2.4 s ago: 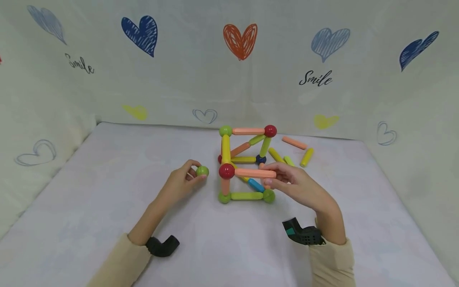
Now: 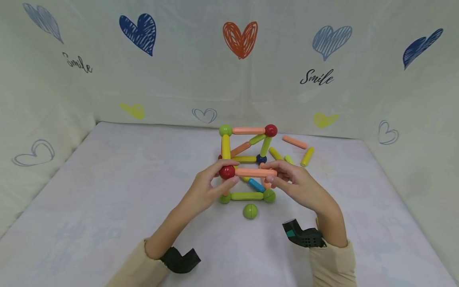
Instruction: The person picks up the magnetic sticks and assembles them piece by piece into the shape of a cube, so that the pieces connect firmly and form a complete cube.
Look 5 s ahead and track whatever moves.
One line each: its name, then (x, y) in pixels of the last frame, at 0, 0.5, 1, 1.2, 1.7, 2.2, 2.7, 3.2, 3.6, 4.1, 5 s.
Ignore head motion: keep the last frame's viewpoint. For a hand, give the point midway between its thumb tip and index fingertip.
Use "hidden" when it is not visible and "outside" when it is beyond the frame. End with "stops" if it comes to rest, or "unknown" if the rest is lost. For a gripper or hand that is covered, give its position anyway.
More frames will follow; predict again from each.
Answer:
green magnetic ball: (250, 211) (250, 211) (250, 211) (250, 211) (250, 211) (246, 214) (255, 200) (288, 170) (282, 171) stops
right hand: (263, 176) (263, 176) (263, 176) (266, 175) (257, 193) (244, 216) (254, 203) (285, 172) (279, 173) (282, 174) (324, 236)

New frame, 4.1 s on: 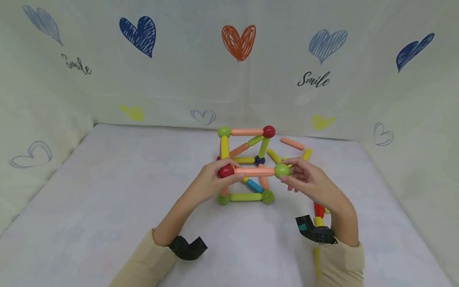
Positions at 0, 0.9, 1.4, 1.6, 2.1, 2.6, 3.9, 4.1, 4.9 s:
long yellow magnetic stick: (319, 222) (319, 222) (324, 238) (324, 235) (307, 203) (278, 188) (273, 186) stops
right hand: (280, 174) (322, 236) (321, 235) (323, 231) (305, 203) (276, 192) (295, 217) (306, 238) (318, 278)

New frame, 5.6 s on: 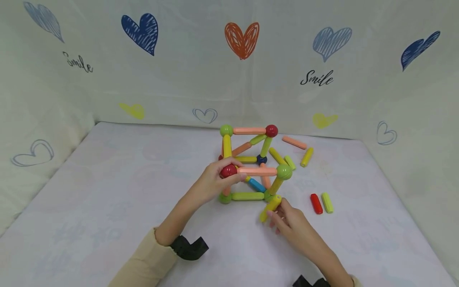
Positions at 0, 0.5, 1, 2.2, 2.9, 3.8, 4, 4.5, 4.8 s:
long yellow magnetic stick: (270, 209) (243, 187) stops
short red magnetic stick: (316, 204) (316, 204) (316, 204) (313, 204) (299, 190) (270, 186) (271, 184) stops
right hand: (267, 214) (238, 188) (242, 188) (312, 205) (294, 195) (262, 190) (263, 187) (262, 184) (265, 187)

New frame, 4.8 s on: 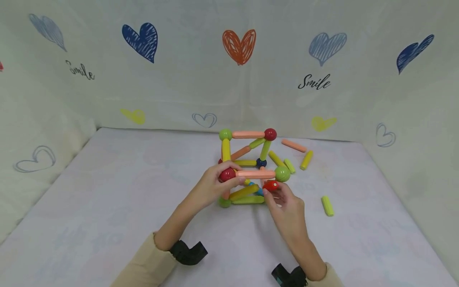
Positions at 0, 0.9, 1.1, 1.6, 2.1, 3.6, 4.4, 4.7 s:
green magnetic ball: (283, 174) (283, 174) (283, 174) (283, 174) (283, 174) (244, 193) (241, 193) (232, 186)
long yellow magnetic stick: (244, 192) (244, 192) (244, 192) (244, 192) (244, 192) (218, 185) hidden hidden
short red magnetic stick: (271, 186) (271, 189) (270, 189) (268, 187) (267, 184) (230, 191) (228, 198) hidden
left hand: (242, 177) (241, 178) (242, 178) (242, 178) (243, 178) (211, 163) (243, 198) (235, 191)
right hand: (264, 189) (269, 192) (267, 190) (263, 188) (263, 188) (262, 191) (268, 179) (266, 185)

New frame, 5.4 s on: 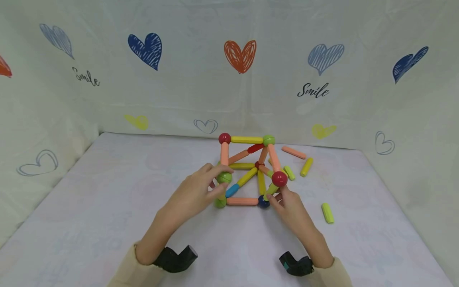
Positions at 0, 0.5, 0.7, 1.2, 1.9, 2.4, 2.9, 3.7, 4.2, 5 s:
long yellow magnetic stick: (280, 170) (280, 170) (280, 170) (280, 170) (281, 170) (281, 170) (286, 166) (251, 166) (249, 174) (248, 177)
right hand: (268, 196) (265, 195) (265, 196) (284, 189) (284, 177) (284, 177) (291, 177) (264, 176) (262, 180) (260, 182)

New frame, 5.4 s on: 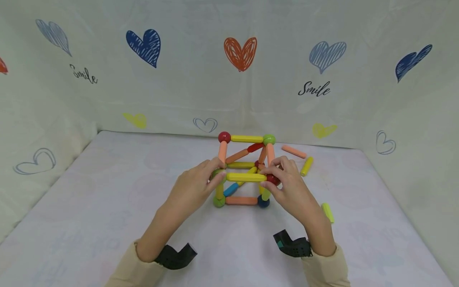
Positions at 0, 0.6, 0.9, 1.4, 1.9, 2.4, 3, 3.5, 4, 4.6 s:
long yellow magnetic stick: (307, 166) (307, 166) (307, 166) (307, 166) (307, 166) (307, 166) (304, 165) (306, 165) (257, 200) (233, 193)
right hand: (260, 182) (260, 181) (262, 180) (301, 167) (324, 186) (310, 179) (307, 174) (304, 173) (257, 209) (229, 196)

